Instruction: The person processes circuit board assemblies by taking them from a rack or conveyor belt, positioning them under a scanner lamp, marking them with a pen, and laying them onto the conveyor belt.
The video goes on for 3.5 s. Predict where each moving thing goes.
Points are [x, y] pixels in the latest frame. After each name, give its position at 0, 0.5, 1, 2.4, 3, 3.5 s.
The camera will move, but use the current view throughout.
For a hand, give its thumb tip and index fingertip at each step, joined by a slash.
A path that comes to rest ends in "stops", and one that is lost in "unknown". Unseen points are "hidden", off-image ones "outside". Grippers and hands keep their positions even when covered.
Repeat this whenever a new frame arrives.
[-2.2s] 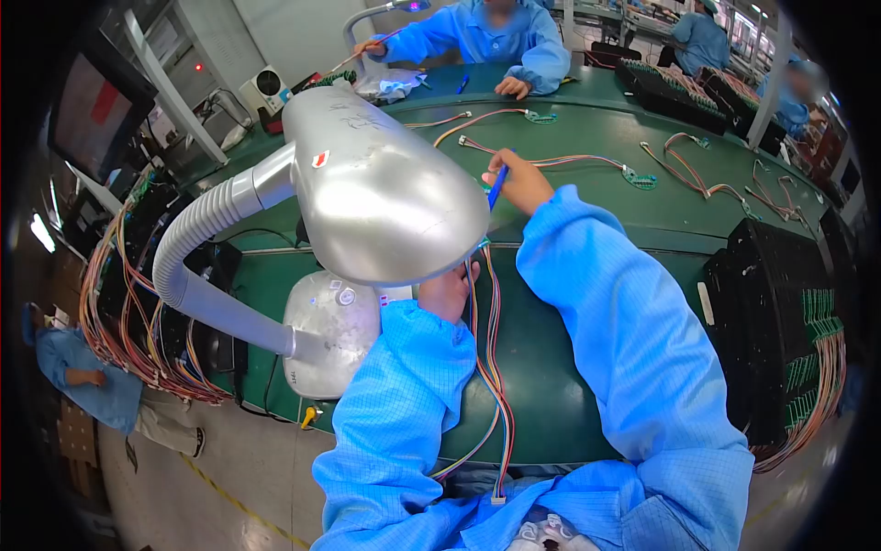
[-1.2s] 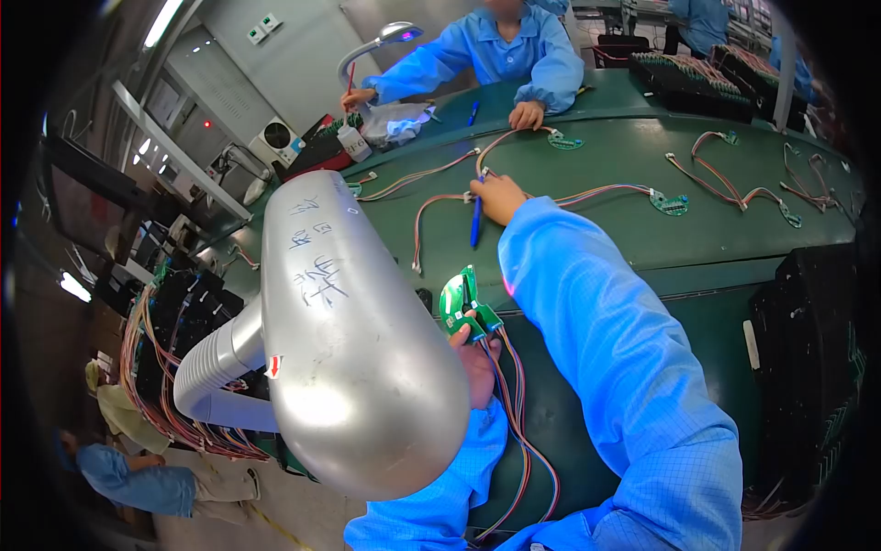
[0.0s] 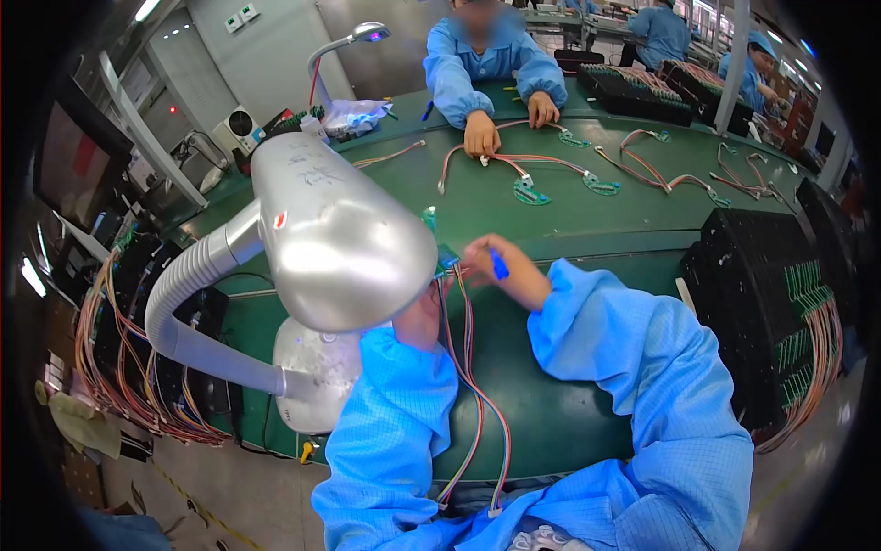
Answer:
blue pen: [498, 264] [475, 316] [524, 318] [535, 241] [534, 191] [486, 189]
green circuit board with wires: [440, 255] [442, 267] [435, 273] [427, 246] [391, 171] [384, 170]
left hand: [423, 270]/[423, 251] [422, 273]/[426, 251] [405, 270]/[429, 262] [414, 259]/[432, 253] [389, 174]/[395, 179] [357, 177]/[367, 185]
right hand: [469, 255]/[468, 256] [445, 320]/[442, 315] [472, 297]/[462, 299] [495, 258]/[490, 259] [535, 177]/[536, 172] [491, 177]/[490, 171]

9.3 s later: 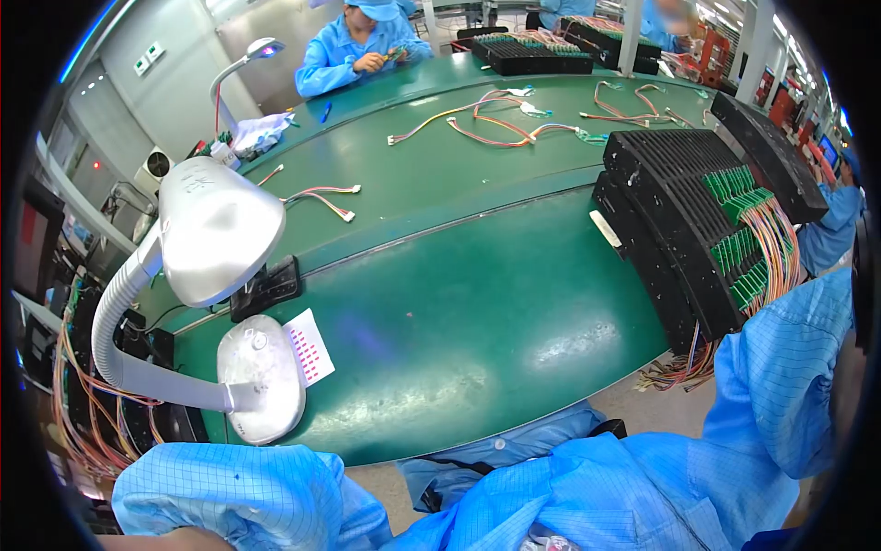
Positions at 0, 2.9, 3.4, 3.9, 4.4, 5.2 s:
blue pen: hidden [762, 251] [760, 237] [804, 177] [696, 202] [380, 288]
round green circuit board with wires: hidden [748, 207] [742, 206] [749, 170] hidden [335, 251]
round green circuit board with wires: hidden [744, 198] [738, 197] [737, 156] hidden [344, 246]

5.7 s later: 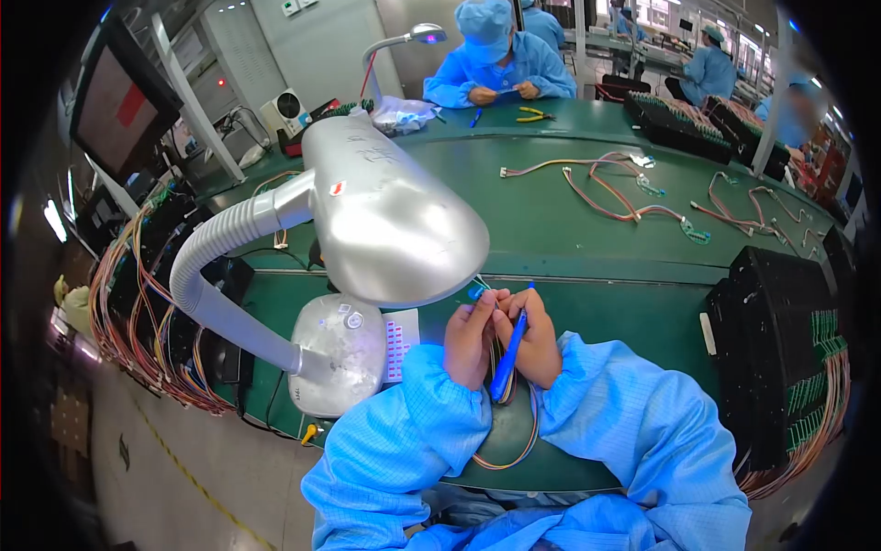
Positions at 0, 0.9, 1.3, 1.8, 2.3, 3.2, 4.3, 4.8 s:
blue pen: [509, 351] [578, 282] [585, 269] [588, 269] [584, 278] [586, 279] [514, 244] [523, 257]
round green circuit board with wires: [478, 289] [511, 285] [517, 286] [526, 293] [518, 311] [519, 302] [491, 292] [508, 300]
round green circuit board with wires: [482, 284] [537, 264] [539, 267] [539, 274] [526, 296] [531, 290] [506, 245] [508, 200]
left hand: [484, 294]/[502, 296] [536, 330]/[539, 328] [540, 330]/[548, 328] [548, 337]/[558, 336] [546, 357]/[561, 345] [544, 345]/[552, 344] [480, 297]/[489, 304] [500, 307]/[507, 316]
right hand: [500, 310]/[514, 314] [534, 247]/[533, 244] [538, 248]/[529, 250] [533, 251]/[524, 256] [521, 270]/[511, 284] [527, 262]/[519, 271] [490, 251]/[483, 231] [460, 232]/[453, 229]

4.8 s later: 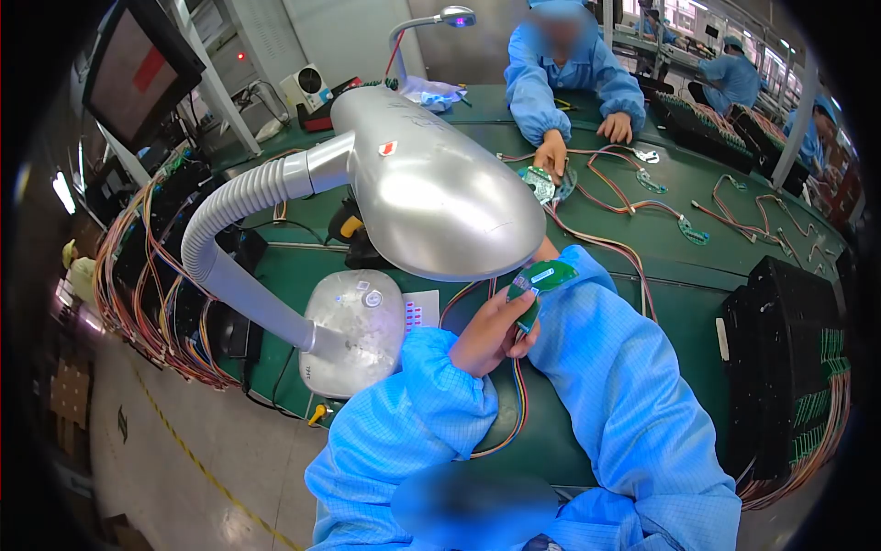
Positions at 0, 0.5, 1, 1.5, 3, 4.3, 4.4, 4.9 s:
blue pen: [550, 244] [558, 259] [559, 271] [570, 260] [709, 175] [594, 181] [585, 197] [558, 231]
round green circuit board with wires: [538, 285] [543, 254] [550, 265] [544, 262] [540, 151] [505, 139] [484, 146] [492, 151]
round green circuit board with wires: [538, 186] [533, 184] [533, 184] [533, 184] [533, 184] [533, 184] [533, 184] [516, 183]
left hand: [530, 292]/[536, 301] [466, 239]/[469, 248] [476, 237]/[474, 244] [487, 245]/[491, 251] [499, 154]/[499, 154] [455, 155]/[468, 169] [458, 153]/[471, 168] [482, 193]/[499, 201]
right hand: [489, 214]/[481, 211] [535, 253]/[534, 228] [539, 267]/[536, 240] [544, 252]/[541, 231] [678, 180]/[682, 195] [590, 169]/[599, 168] [581, 188]/[591, 186] [558, 228]/[565, 216]

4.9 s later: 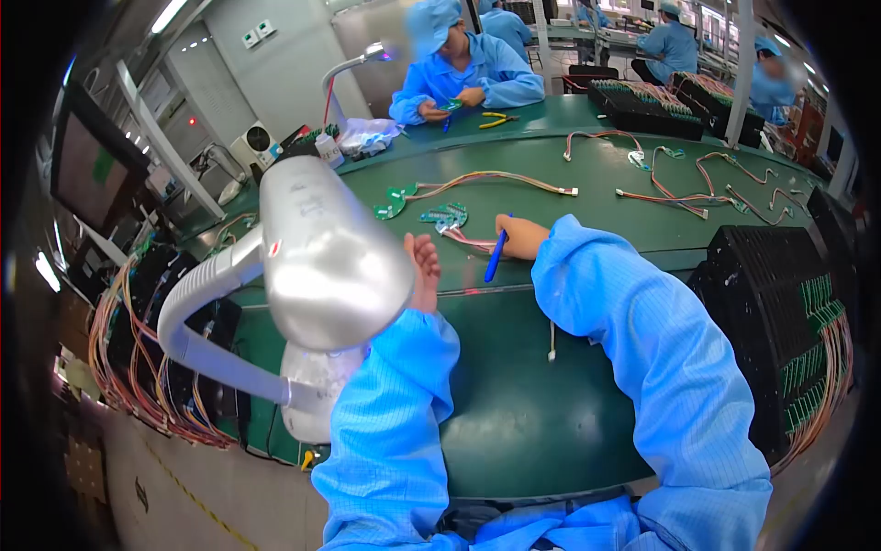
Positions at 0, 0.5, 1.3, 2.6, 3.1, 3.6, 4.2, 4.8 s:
blue pen: [497, 252] [473, 216] [473, 404] [474, 310] [479, 338] [468, 340] [464, 323] [485, 299]
round green circuit board with wires: [445, 216] [439, 246] [425, 318] [451, 308] [438, 333] [418, 323] [422, 298] [433, 293]
left hand: [409, 236]/[427, 239] [409, 308]/[426, 317] [414, 305]/[458, 314] [442, 322]/[488, 338] [431, 322]/[460, 344] [413, 317]/[439, 309] [411, 310]/[400, 298] [410, 310]/[402, 298]
right hand: [496, 249]/[502, 236] [472, 221]/[471, 214] [461, 377]/[468, 375] [436, 273]/[444, 270] [442, 289]/[440, 291] [435, 294]/[433, 279] [420, 310]/[421, 295] [434, 294]/[436, 302]

